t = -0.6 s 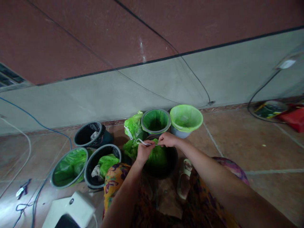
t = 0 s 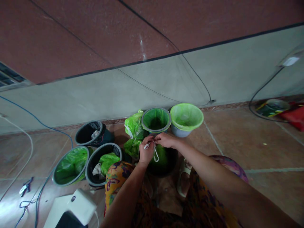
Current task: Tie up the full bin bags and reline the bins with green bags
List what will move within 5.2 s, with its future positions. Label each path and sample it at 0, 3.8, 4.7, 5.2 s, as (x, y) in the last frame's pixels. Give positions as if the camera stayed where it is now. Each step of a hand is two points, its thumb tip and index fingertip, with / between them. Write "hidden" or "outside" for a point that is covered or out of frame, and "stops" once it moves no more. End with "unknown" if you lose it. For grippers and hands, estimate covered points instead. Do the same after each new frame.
full green bag with white drawstring: (159, 156) (139, 125) (133, 126) (133, 126)
empty green bin liner: hidden hidden (137, 142) (136, 123)
left hand: (153, 143)/(154, 138) (120, 131)/(120, 130) unknown
right hand: (155, 143)/(155, 147) (128, 128)/(131, 126) (140, 139)/(141, 142) (141, 112)/(140, 111)

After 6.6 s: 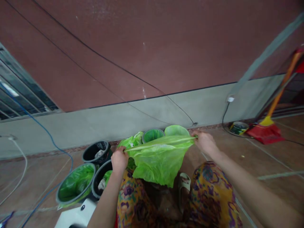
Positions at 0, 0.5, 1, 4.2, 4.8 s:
empty green bin liner: (159, 160) (159, 117) (162, 161) (161, 174) (161, 177)
left hand: (124, 153)/(126, 149) (113, 146)/(112, 137) (129, 163)/(131, 157) (141, 172)/(140, 174) (140, 175)/(140, 172)
right hand: (195, 139)/(191, 137) (216, 136)/(211, 130) unknown

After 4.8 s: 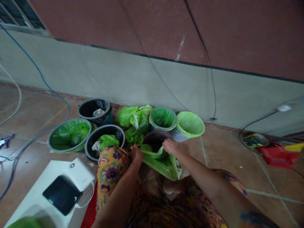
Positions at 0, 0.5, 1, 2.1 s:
empty green bin liner: (159, 162) (164, 160) (161, 155) (161, 153)
left hand: (137, 152)/(138, 148) (153, 148)/(152, 141) (151, 132)/(152, 134) (143, 137)/(143, 139)
right hand: (165, 145)/(164, 147) (170, 139)/(168, 140) (167, 133)/(167, 136) (170, 136)/(168, 139)

